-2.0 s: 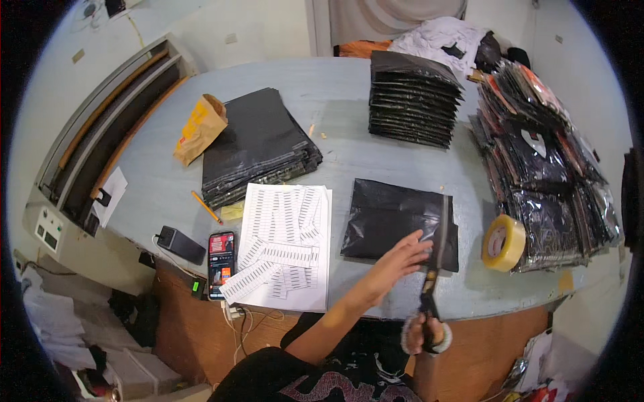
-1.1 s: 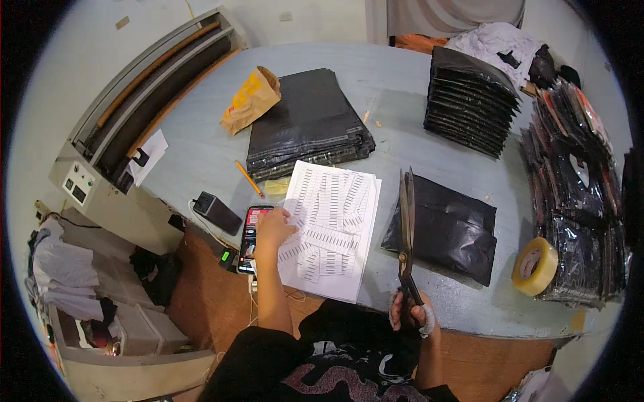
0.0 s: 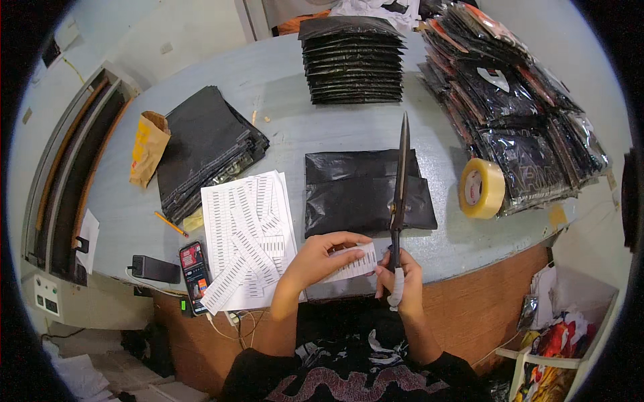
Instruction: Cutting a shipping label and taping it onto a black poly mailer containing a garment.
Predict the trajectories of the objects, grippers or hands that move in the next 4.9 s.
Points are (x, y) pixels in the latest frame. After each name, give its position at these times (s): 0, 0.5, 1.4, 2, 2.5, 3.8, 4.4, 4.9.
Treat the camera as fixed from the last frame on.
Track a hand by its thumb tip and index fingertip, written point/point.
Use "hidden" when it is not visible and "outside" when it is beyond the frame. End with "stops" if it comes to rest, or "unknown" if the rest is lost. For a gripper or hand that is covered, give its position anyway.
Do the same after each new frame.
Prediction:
large black scissors: (397, 211) (401, 210) (425, 209) (376, 281) (377, 289) (376, 282) stops
short strip of printed labels: (352, 263) (362, 269) (373, 240) (318, 222) (333, 235) (340, 246) stops
left hand: (362, 255)/(366, 241) (368, 258)/(373, 244) (377, 251)/(378, 255) (331, 230)/(336, 225) (347, 240)/(350, 233) (352, 249)/(354, 243) stops
right hand: (377, 266)/(385, 263) (384, 261)/(392, 258) (396, 254)/(403, 255) (379, 343)/(383, 321) stops

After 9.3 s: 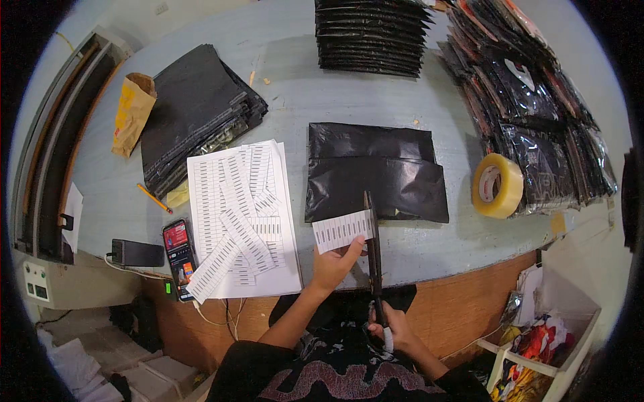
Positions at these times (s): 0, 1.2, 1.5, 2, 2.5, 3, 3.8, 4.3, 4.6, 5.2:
large black scissors: (375, 274) (378, 276) (378, 268) (384, 262) (400, 261) (400, 261) (413, 264) (433, 256) (473, 249) (500, 239)
short strip of printed labels: (343, 231) (267, 199) (266, 229) stops
small white cut label: hidden (372, 234) (372, 234) (374, 235) (402, 258) (403, 269) (394, 260) (399, 258) (398, 259) (385, 254)
left hand: (359, 239)/(360, 230) (261, 225)/(271, 208) (325, 230)/(323, 212) (370, 239)/(366, 231) (388, 257)/(387, 253) (392, 272)/(391, 273) (386, 263)/(386, 260) (389, 260)/(387, 258) (393, 260)/(391, 259) (386, 258)/(383, 253)
right hand: (365, 327)/(375, 314) (398, 317)/(412, 302) (421, 298)/(425, 282) (433, 278)/(431, 260) (412, 269)/(421, 259) (416, 280)/(424, 277) (395, 265)/(407, 252) (421, 259)/(435, 245) (473, 242)/(481, 241) (508, 222)/(506, 228)

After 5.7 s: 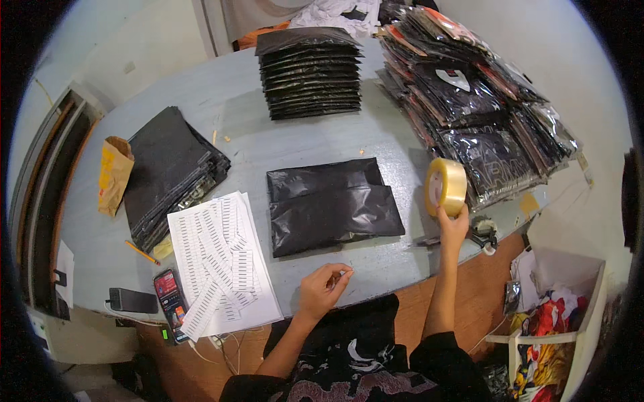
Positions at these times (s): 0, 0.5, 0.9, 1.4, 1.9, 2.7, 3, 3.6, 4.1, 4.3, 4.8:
roll of clear packing tape: (446, 188) (372, 278) (345, 279) (341, 262) (341, 262) (341, 262) (342, 264) (347, 287) (346, 290) (344, 293) (338, 302)
small white cut label: (344, 272) (318, 271) (295, 269) (365, 286) (365, 294) (368, 301) (363, 315) (351, 345) (395, 324) (411, 314) (389, 309)
left hand: (349, 273)/(345, 269) (311, 266)/(307, 264) (296, 273)/(292, 274) (351, 290)/(348, 284) (352, 296)/(350, 289) (355, 302)/(354, 298) (342, 283)/(318, 255) (337, 277)/(334, 267) (344, 298)/(344, 286) (340, 299)/(343, 290) (329, 308)/(339, 290)
right hand: (439, 205)/(451, 201) (349, 314)/(377, 279) (327, 320)/(348, 285) (367, 302)/(383, 278) (368, 301)/(368, 295) (375, 301)/(380, 297) (367, 292)/(368, 289) (357, 339)/(355, 333) (374, 338)/(370, 331) (409, 306)/(406, 303) (393, 302)/(387, 300)

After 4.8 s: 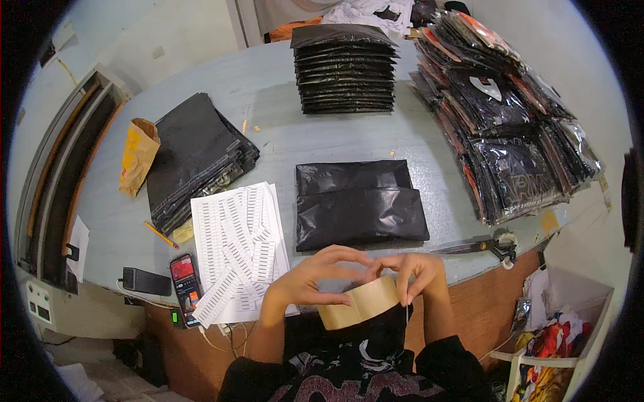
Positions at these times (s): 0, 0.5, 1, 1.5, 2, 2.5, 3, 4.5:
roll of clear packing tape: (359, 303) (359, 298) (358, 298) (358, 302) (357, 316) (366, 304) (371, 298) (375, 303)
small white cut label: (408, 314) (345, 355) (341, 349) (347, 358) (379, 378) (362, 366) (380, 354) (377, 309)
left hand: (349, 308)/(361, 290) (339, 306)/(345, 276) (344, 295)/(349, 283) (348, 290)/(348, 285) (340, 270)/(343, 272) (355, 282)/(359, 256) (364, 290)/(371, 272) (366, 305)/(372, 273)
right hand: (412, 307)/(406, 304) (362, 352)/(358, 342) (355, 343)/(351, 333) (358, 350)/(356, 342) (382, 367)/(377, 360) (374, 356)/(370, 349) (390, 349)/(389, 343) (392, 301)/(399, 303)

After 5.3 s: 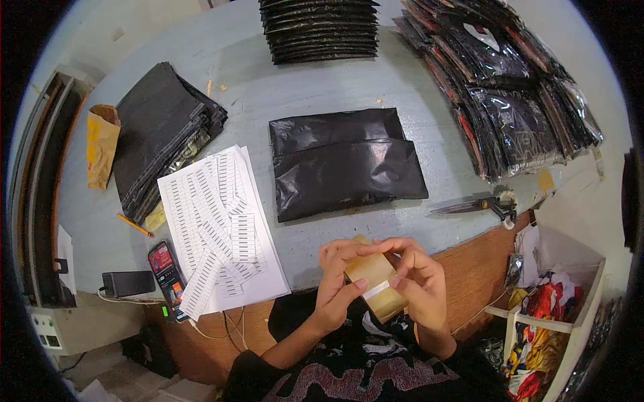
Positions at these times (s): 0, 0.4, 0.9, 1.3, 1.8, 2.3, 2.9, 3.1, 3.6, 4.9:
roll of clear packing tape: (375, 283) (375, 283) (373, 282) (373, 282) (372, 277) (373, 278) (372, 261) (370, 253) (365, 248) (389, 237)
small white cut label: (376, 289) (376, 289) (374, 288) (375, 287) (378, 281) (372, 278) (340, 251) (331, 251) (323, 254) (358, 250)
left hand: (364, 285)/(370, 249) (364, 285)/(370, 249) (364, 284)/(368, 250) (364, 283)/(368, 251) (360, 282)/(365, 249) (353, 275)/(356, 249) (327, 270)/(348, 258) (300, 261)/(331, 250) (321, 247)/(300, 215) (355, 247)/(349, 212)
right hand: (391, 280)/(399, 282) (391, 279)/(401, 280) (387, 280)/(398, 280) (388, 275)/(410, 265) (367, 287)/(391, 273) (362, 312)/(395, 247) (383, 288)/(401, 230) (385, 276)/(402, 208) (389, 268)/(385, 200) (501, 213)/(501, 201)

